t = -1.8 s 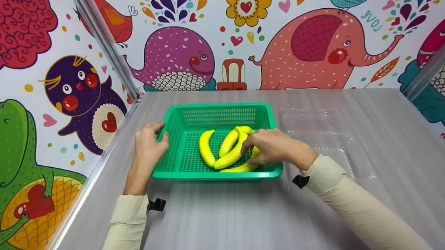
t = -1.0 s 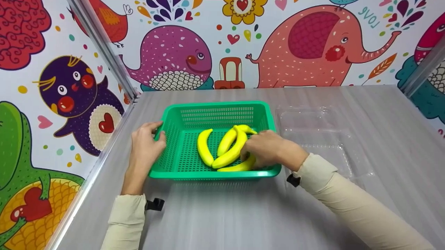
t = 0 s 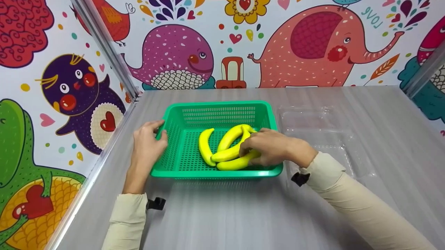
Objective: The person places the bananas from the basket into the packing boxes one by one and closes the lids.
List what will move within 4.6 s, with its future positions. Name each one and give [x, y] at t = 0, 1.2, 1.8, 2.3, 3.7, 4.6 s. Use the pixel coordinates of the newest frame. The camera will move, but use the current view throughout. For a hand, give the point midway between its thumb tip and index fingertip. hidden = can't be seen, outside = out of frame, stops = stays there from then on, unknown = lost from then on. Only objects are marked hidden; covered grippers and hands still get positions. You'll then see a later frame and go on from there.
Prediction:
yellow banana: [241, 162] [238, 153] [243, 144] [252, 139] [290, 139] [312, 145]
right hand: [244, 164] [243, 157] [250, 148] [260, 145] [294, 146] [316, 151]

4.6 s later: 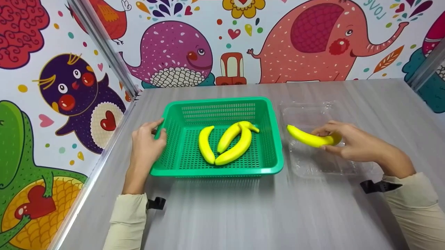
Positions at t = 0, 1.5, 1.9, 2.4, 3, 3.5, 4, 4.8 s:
yellow banana: [314, 141] [314, 153] [314, 154] [313, 154] [312, 153] [333, 149] stops
right hand: [317, 147] [318, 159] [318, 160] [317, 160] [310, 153] [304, 146] [297, 145] [272, 141]

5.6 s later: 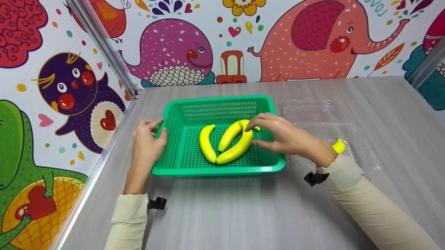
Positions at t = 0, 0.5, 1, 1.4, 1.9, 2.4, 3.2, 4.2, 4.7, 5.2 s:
yellow banana: [240, 149] [240, 149] [239, 148] [239, 149] [238, 149] [237, 150] [237, 147] [248, 127] [258, 123] [267, 121]
right hand: [249, 142] [243, 144] [238, 147] [238, 149] [233, 151] [233, 153] [235, 151] [248, 134] [257, 130] [267, 128]

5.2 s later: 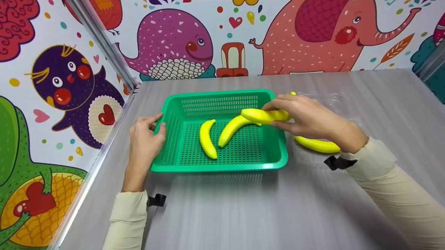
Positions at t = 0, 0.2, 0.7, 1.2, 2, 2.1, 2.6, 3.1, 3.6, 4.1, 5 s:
yellow banana: [269, 116] [277, 115] [289, 118] [301, 122] [312, 134] [313, 135] [318, 144] [322, 154] [324, 159] [324, 158] [320, 159]
right hand: [269, 124] [275, 122] [286, 124] [296, 129] [308, 139] [308, 140] [316, 149] [318, 158] [319, 163] [320, 162] [300, 137]

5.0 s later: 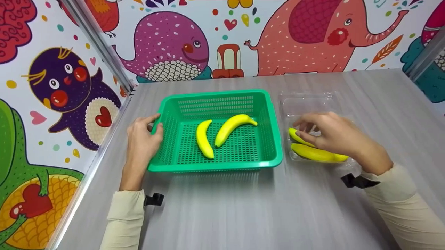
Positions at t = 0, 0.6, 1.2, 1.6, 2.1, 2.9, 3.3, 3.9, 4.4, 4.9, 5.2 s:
yellow banana: [232, 123] [232, 123] [232, 123] [232, 122] [234, 124] [236, 126] [234, 122] [234, 112] [241, 106] [251, 102] [260, 104]
right hand: [295, 135] [265, 123] [245, 121] [234, 123] [233, 131] [234, 130] [233, 127] [234, 119] [242, 113] [254, 109] [264, 110]

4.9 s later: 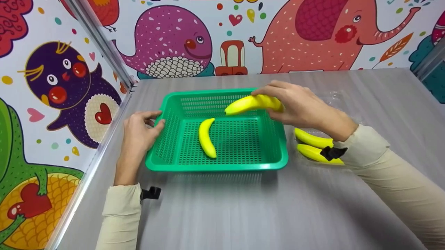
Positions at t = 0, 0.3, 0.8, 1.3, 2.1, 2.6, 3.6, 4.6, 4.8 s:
yellow banana: [257, 101] [266, 103] [286, 105] [303, 110] [320, 122] [322, 125] [323, 128] [317, 128] [317, 128]
right hand: [260, 108] [270, 110] [290, 111] [306, 116] [323, 129] [325, 131] [327, 135] [313, 125] [304, 118]

